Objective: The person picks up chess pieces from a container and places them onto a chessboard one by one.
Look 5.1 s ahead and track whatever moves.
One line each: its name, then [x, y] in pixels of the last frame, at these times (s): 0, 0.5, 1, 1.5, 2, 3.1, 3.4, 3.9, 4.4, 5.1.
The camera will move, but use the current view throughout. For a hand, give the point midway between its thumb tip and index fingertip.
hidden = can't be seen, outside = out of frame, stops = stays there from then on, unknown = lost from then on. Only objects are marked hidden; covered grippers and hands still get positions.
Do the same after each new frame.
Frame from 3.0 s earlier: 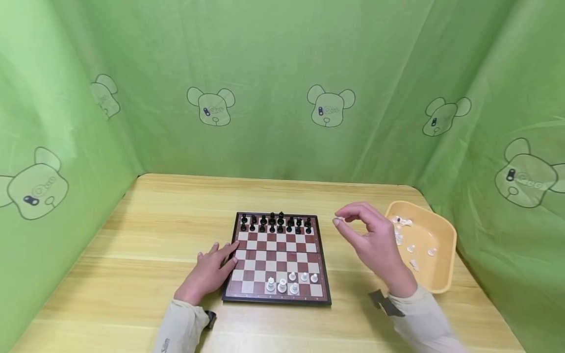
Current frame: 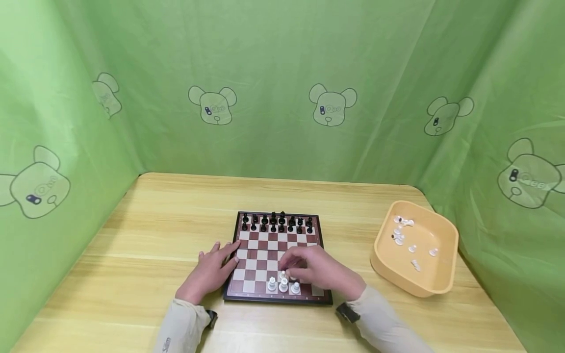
white chess bishop: [400, 239] [400, 239] hidden hidden hidden [402, 234] [402, 222] [385, 206] [368, 210] [336, 222]
right hand: [298, 269] [332, 244] [394, 222] [415, 225] [413, 237] [417, 236] [410, 222] [394, 203] [381, 204] [350, 219]

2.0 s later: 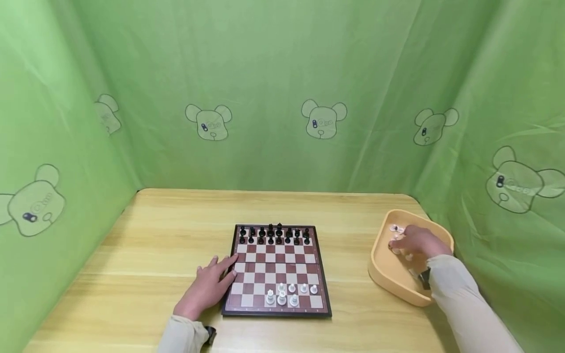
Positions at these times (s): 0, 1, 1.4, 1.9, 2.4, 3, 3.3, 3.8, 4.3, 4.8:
white chess bishop: hidden [398, 241] [397, 229] [379, 214] [363, 217] [331, 229] [316, 242] [279, 256] [258, 271] [255, 289]
right hand: [409, 244] [413, 242] [405, 229] [388, 210] [375, 211] [345, 227] [331, 240] [295, 254] [271, 266] [264, 280]

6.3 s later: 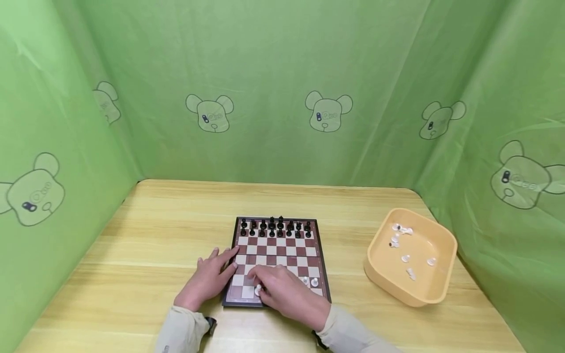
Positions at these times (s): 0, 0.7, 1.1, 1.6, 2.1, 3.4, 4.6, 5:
white chess pawn: [405, 258] [405, 258] [405, 258] hidden hidden [395, 231] [346, 220] [305, 222]
right hand: [268, 282] [345, 238] [413, 239] [403, 262] [408, 261] [405, 227] [357, 222] [316, 223]

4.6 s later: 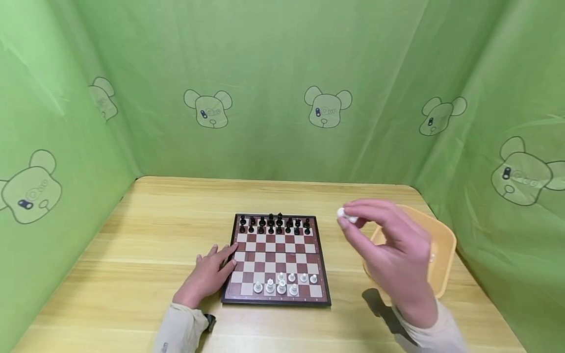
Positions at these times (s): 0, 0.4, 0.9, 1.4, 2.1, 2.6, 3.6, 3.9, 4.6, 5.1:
white chess pawn: [346, 215] [305, 218] [275, 240] [270, 257] [271, 272] stops
right hand: [357, 217] [316, 219] [287, 238] [282, 255] [281, 271] [281, 274] [282, 275] [282, 274] [336, 241] [401, 229]

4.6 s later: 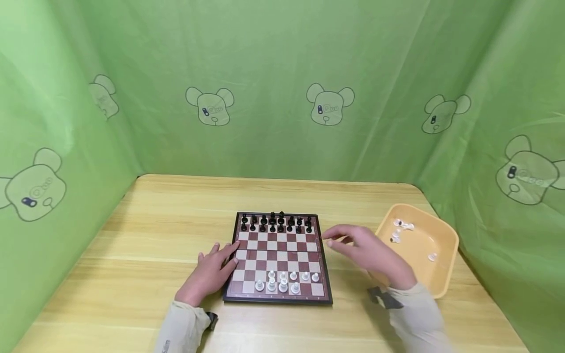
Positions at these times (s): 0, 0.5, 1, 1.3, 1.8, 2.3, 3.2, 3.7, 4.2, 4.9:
white chess knight: [403, 269] [403, 269] [403, 269] [403, 269] [401, 266] [400, 262] [377, 217] [386, 205] [354, 221] [310, 270]
right hand: [338, 240] [404, 228] [405, 251] [416, 261] [421, 267] [419, 263] [388, 215] [398, 206] [368, 223] [322, 270]

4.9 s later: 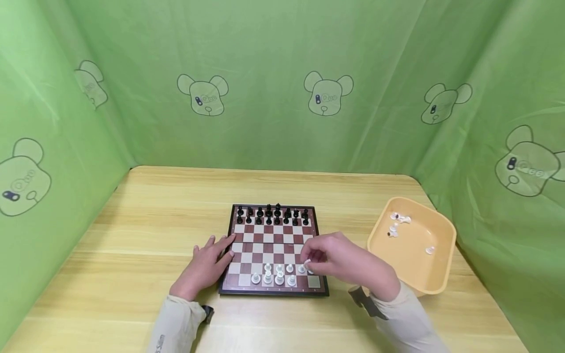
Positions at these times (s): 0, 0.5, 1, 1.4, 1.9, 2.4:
white chess knight: [307, 264] [303, 276] [303, 280] stops
right hand: [319, 264] [318, 275] stops

